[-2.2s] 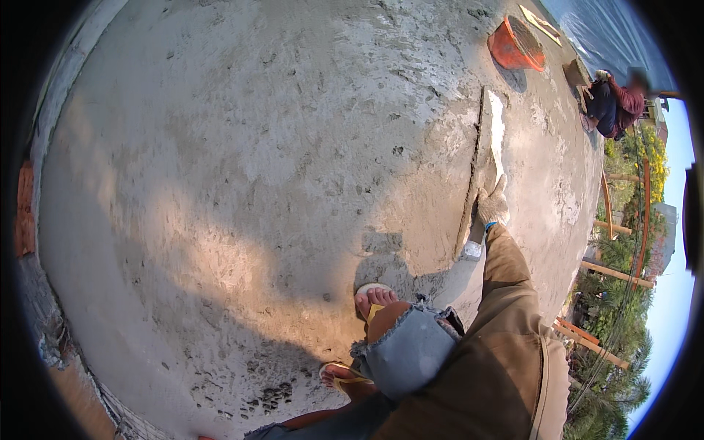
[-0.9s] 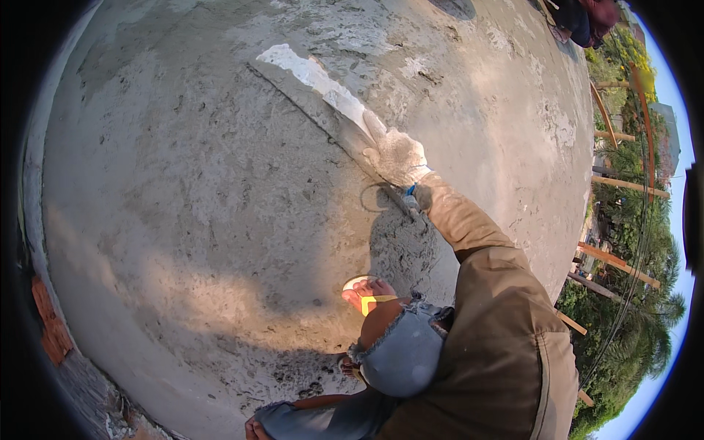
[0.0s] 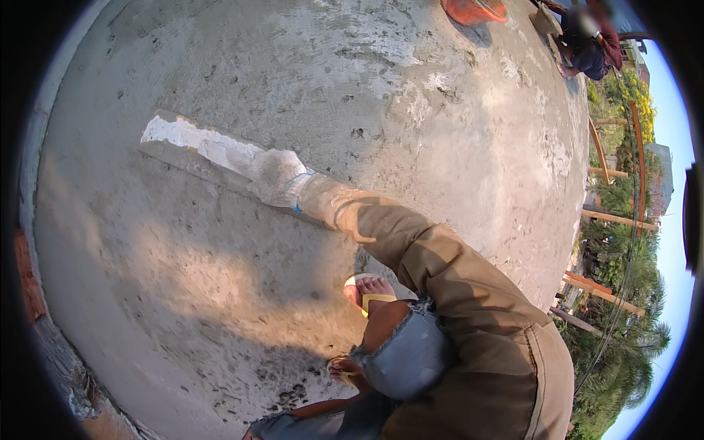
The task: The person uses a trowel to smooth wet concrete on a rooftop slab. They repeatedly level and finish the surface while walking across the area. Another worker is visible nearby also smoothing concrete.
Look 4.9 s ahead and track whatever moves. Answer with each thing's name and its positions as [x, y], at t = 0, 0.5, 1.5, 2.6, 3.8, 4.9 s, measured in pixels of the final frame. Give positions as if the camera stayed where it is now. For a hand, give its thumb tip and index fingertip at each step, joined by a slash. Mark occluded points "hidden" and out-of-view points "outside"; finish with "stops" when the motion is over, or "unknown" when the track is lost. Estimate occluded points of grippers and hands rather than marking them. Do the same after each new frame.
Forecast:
long white concrete trowel: [231, 162] [237, 263] [216, 203] [209, 330] [212, 348] [289, 358]
left hand: [256, 437]/[253, 429] [258, 431]/[248, 422] outside/[277, 436] outside [214, 336]/[220, 343] [302, 357]/[287, 365]
right hand: [258, 187]/[245, 159] [257, 272]/[227, 269] [242, 213]/[222, 180] [221, 327]/[195, 313] [241, 350]/[227, 342] [177, 290]/[168, 266]

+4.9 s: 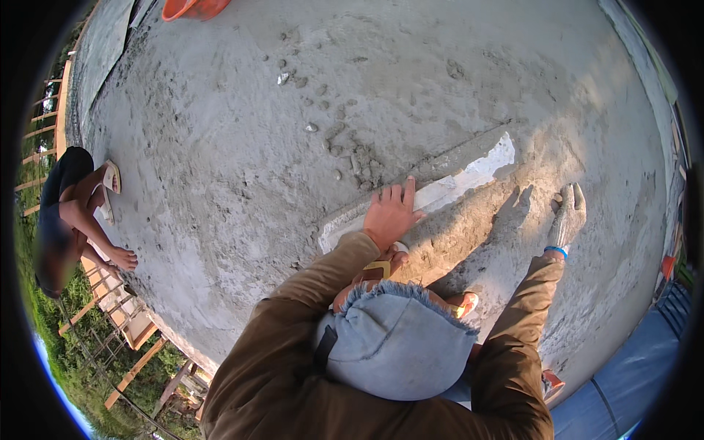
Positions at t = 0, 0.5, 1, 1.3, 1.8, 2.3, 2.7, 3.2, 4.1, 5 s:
long white concrete trowel: [422, 195] [340, 114] [282, 89] [320, 132] [228, 53] [306, 70] [408, 137] [337, 23] [413, 72] [246, 161]
left hand: [416, 210]/[408, 182] [321, 136]/[294, 131] [272, 105]/[242, 110] [313, 148]/[288, 138] [219, 62]/[222, 75] [299, 79]/[272, 86] [395, 158]/[385, 133] [337, 28]/[313, 21] [402, 90]/[382, 76] [244, 181]/[225, 181]
right hand: [571, 184]/[575, 181] [567, 187]/[570, 183] [562, 189]/[567, 186] [561, 181]/[568, 177] [551, 187]/[557, 183] [539, 185]/[546, 180] [526, 179]/[533, 172] [539, 192]/[549, 185] [524, 193]/[534, 184] [510, 183]/[520, 173]

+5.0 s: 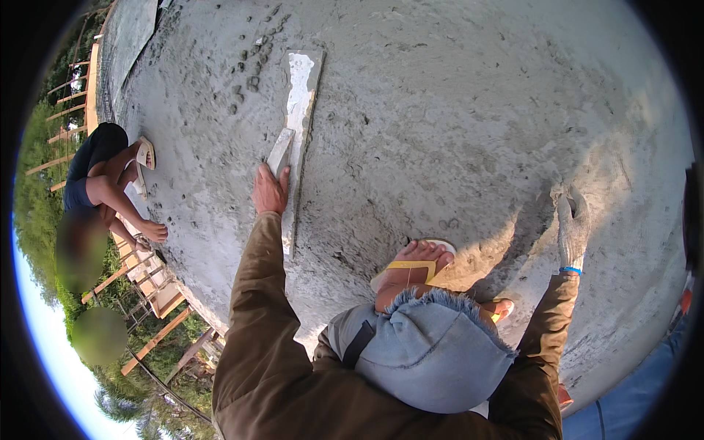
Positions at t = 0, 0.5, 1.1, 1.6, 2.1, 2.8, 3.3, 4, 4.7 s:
long white concrete trowel: [290, 147] [331, 142] [278, 100] [380, 166] [554, 77] [592, 178] [552, 153] [564, 322] [610, 135]
left hand: [287, 168]/[267, 168] [312, 170]/[293, 160] [268, 118]/[249, 115] [357, 200]/[338, 182] [555, 86]/[540, 65] [481, 181]/[481, 157] [540, 224]/[551, 207] [496, 352]/[498, 296] [531, 293]/[526, 236]
right hand: [562, 197]/[572, 186] [572, 207]/[582, 197] [567, 195]/[579, 184] [553, 210]/[564, 197] [536, 190]/[553, 178] [577, 177]/[586, 189] [539, 185]/[560, 173] [559, 320]/[556, 336] [602, 139]/[612, 144]

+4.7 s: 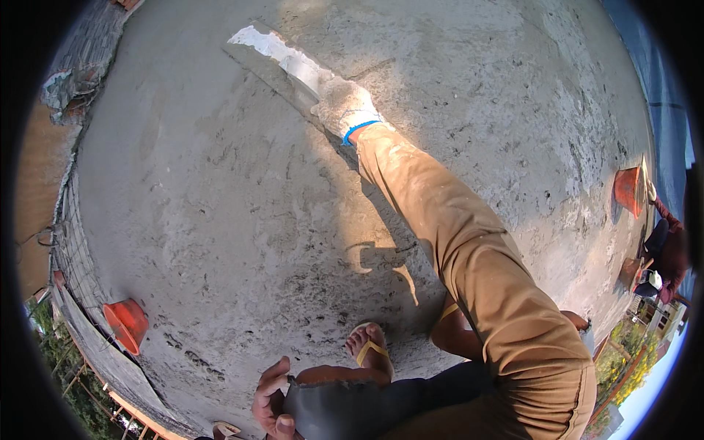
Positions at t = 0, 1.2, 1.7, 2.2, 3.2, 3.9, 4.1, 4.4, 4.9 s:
long white concrete trowel: [311, 88] [400, 73] [321, 120] [436, 46] [513, 100] [377, 228] [387, 174] [529, 112] [553, 224]
left hand: [284, 420]/[285, 372] [317, 415]/[271, 393] [311, 381]/[274, 357] [313, 424]/[270, 401] [286, 424]/[250, 396] [281, 416]/[250, 384] [282, 411]/[248, 385] [268, 397]/[239, 371] [294, 406]/[257, 381]
right hand: [313, 106]/[326, 84] [416, 97]/[426, 67] [359, 144]/[357, 111] [439, 64]/[459, 53] [510, 113]/[529, 114] [392, 230]/[392, 228] [405, 191]/[410, 176] [523, 126]/[538, 130] [546, 230]/[555, 244]

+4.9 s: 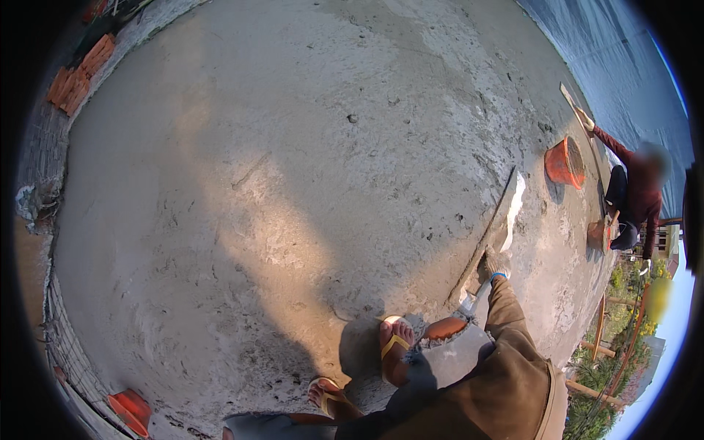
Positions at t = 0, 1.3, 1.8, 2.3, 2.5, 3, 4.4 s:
long white concrete trowel: [495, 236] [584, 335] [626, 272] [637, 160] [622, 189] [562, 64] outside
left hand: outside/[231, 429] outside outside [154, 394]/[167, 391] [170, 398]/[181, 394] [169, 180]/[192, 262] unknown
right hand: [488, 246]/[504, 255] [592, 360]/[600, 333] [636, 310]/[640, 281] [660, 218]/[656, 207] [642, 237]/[640, 228] [587, 72]/[584, 81] outside

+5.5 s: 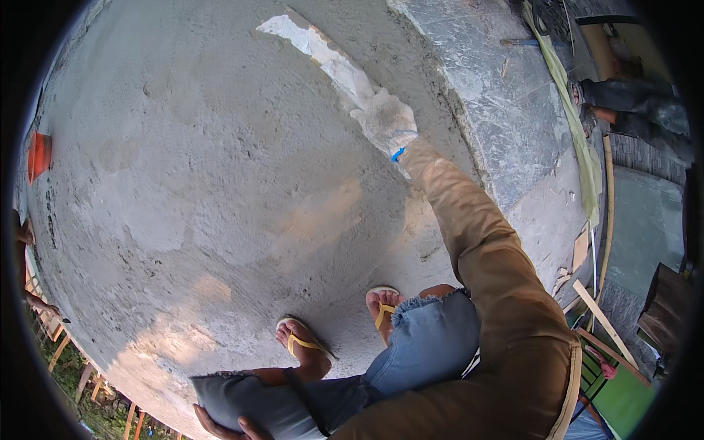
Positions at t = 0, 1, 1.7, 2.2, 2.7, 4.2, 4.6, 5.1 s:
long white concrete trowel: [352, 86] [316, 207] [426, 121] [395, 67] [436, 105] [378, 110] [315, 222] [367, 84]
left hand: [241, 412]/[197, 400] [237, 411]/[201, 392] [227, 390]/[200, 365] [235, 399]/[205, 375] [247, 416]/[218, 398] [263, 340]/[250, 317] [288, 343]/[273, 319] [265, 395]/[249, 375]
right hand: [362, 115]/[368, 78] [330, 225]/[310, 202] [427, 142]/[437, 110] [399, 94]/[407, 61] [438, 130]/[453, 96] [368, 131]/[377, 106] [332, 239]/[308, 220] [370, 107]/[376, 68]

